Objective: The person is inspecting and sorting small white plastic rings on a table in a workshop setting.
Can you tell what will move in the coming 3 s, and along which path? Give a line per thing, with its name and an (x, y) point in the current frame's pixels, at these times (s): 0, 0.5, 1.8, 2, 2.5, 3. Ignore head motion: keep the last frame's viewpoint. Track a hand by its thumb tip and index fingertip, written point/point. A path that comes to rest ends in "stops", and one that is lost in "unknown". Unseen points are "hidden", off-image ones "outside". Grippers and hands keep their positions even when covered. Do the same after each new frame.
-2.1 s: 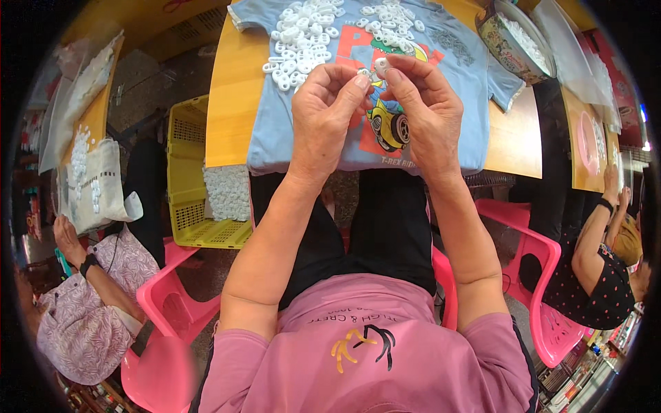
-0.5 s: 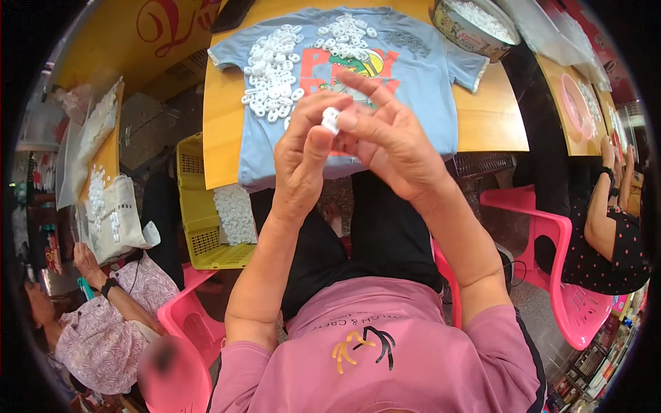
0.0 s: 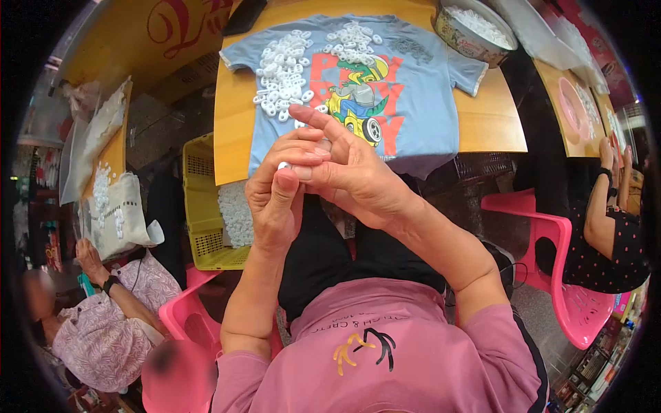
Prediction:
white oval plastic piece: (284, 166) (207, 212) hidden hidden hidden hidden
white oval plastic piece: (284, 166) (207, 212) hidden hidden hidden hidden
white oval plastic piece: hidden hidden hidden hidden (353, 66) (365, 84)
left hand: (282, 181)/(317, 156) (216, 214)/(212, 194) (340, 108)/(346, 96) (339, 107)/(346, 96) (342, 88)/(344, 77) (363, 86)/(360, 77)
right hand: (301, 169)/(294, 113) (360, 92)/(356, 84) (349, 67)/(348, 61) (350, 70)/(349, 65) (354, 62)/(355, 66) (372, 72)/(365, 75)

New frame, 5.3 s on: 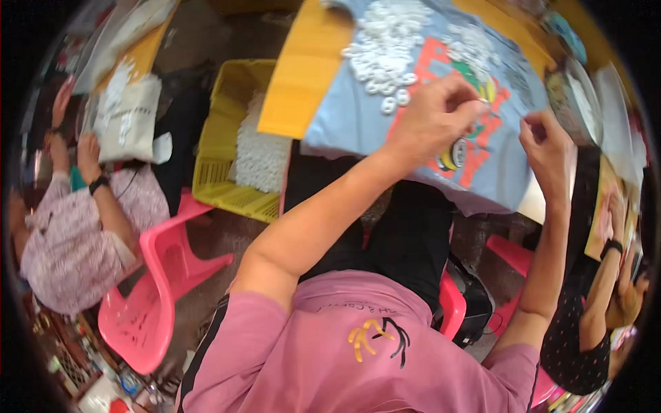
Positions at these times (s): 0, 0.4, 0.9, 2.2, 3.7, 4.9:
white oval plastic piece: hidden hidden (476, 97) (473, 102) (470, 102) (462, 97)
left hand: (482, 106)/(476, 106) (491, 108)/(484, 108) (475, 102)/(470, 101) (470, 103)/(464, 99) (469, 106)/(466, 104) (462, 100)/(460, 99)
right hand: (525, 123)/(527, 121) (518, 125)/(515, 112) (495, 103)/(484, 102) (487, 103)/(483, 102) (487, 107)/(479, 106) (471, 96)/(479, 106)

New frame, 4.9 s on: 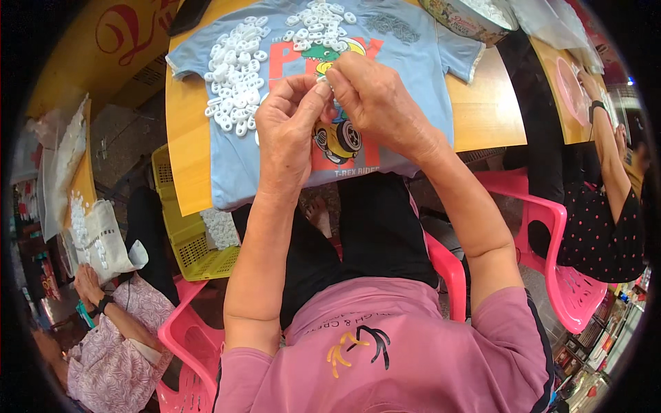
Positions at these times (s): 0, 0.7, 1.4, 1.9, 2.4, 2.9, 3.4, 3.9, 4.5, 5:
white oval plastic piece: (323, 81) (329, 81) (326, 79) (330, 82) (331, 85) (327, 81) (329, 83) (329, 80) (335, 82) (340, 93)
left hand: (323, 84)/(325, 84) (328, 85)/(330, 84) (326, 83)/(328, 83) (330, 89)/(331, 88) (332, 91)/(333, 90) (326, 85)/(327, 85) (330, 87)/(330, 87) (328, 85)/(329, 85) (334, 87)/(336, 89) (338, 97)/(336, 101)
right hand: (329, 75)/(345, 78) (344, 76)/(350, 78) (337, 72)/(349, 71) (342, 82)/(353, 81) (340, 80)/(354, 86) (346, 78)/(347, 73) (340, 81)/(346, 75) (344, 82)/(338, 80) (358, 85)/(353, 80) (353, 93)/(357, 89)

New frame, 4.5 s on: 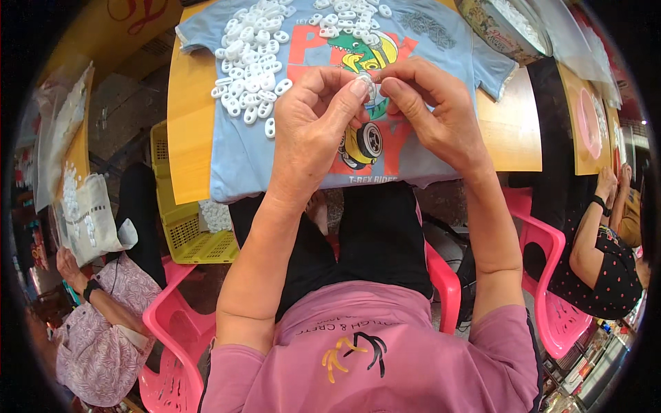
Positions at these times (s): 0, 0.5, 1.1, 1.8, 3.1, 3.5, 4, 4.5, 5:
white oval plastic piece: (365, 80) (367, 92) (360, 80) (362, 80) (350, 78) stops
white oval plastic piece: (384, 10) (384, 10) (384, 10) (390, 16) (364, 70) (372, 60) (372, 61) stops
left hand: (363, 85)/(363, 86) (366, 97)/(362, 100) (356, 85)/(356, 87) (358, 85)/(357, 87) (341, 80)/(348, 78) (344, 78)/(347, 76) stops
right hand: (389, 86)/(383, 79) (382, 94)/(387, 90) (393, 31)/(393, 28) (392, 20)/(386, 8) (373, 67)/(353, 60) (387, 61)/(373, 50) (385, 68)/(378, 52) (383, 72)/(379, 54) (387, 68)/(376, 57)

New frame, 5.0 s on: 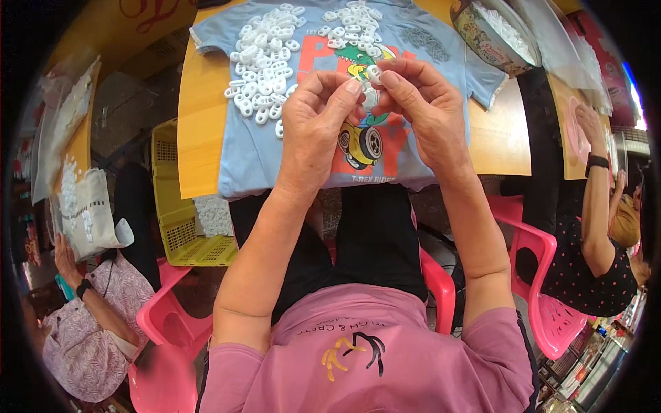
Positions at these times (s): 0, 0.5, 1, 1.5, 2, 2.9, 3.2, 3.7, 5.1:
white oval plastic piece: (359, 83) (360, 82) (356, 82) (352, 81) (375, 72) (354, 162) (337, 205) (229, 212) hidden
white oval plastic piece: (374, 74) (371, 73) (361, 73) (358, 74) (382, 64) (356, 159) (338, 205) (228, 213) hidden
left hand: (355, 83)/(356, 85) (355, 82)/(355, 84) (351, 83)/(351, 84) (348, 82)/(346, 85) (363, 74)/(372, 72) (353, 185)/(384, 105) (330, 236)/(369, 149) (217, 221)/(244, 168) (352, 116)/(361, 107)
right hand: (390, 77)/(381, 67) (384, 83)/(382, 68) (373, 83)/(371, 68) (367, 85)/(367, 71) (397, 68)/(391, 55) (384, 166)/(368, 146) (366, 213)/(359, 200) (306, 229)/(282, 201) (334, 29)/(338, 26)

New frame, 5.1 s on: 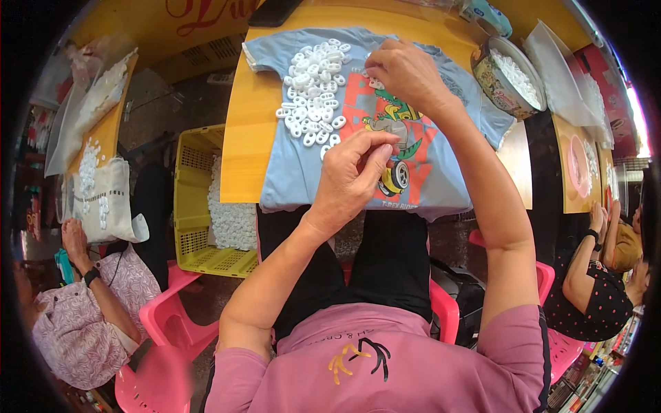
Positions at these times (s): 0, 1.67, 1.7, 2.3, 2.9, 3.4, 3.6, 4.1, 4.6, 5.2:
white oval plastic piece: (368, 72) (397, 148) (396, 148) (391, 139) (392, 139) (392, 137) (393, 135) (395, 132) (393, 132) (390, 131)
left hand: (387, 150)/(394, 143) (394, 150)/(393, 143) (394, 151)/(393, 144) (387, 141)/(389, 136) stops
right hand: (372, 69)/(376, 66) (461, 109)/(463, 105) (461, 108)/(463, 104) (459, 112)/(463, 110) (469, 114)/(471, 108) (456, 109)/(457, 102) (461, 102)/(458, 93) (411, 127)/(401, 125) (407, 129)/(397, 132) (402, 128)/(398, 132)

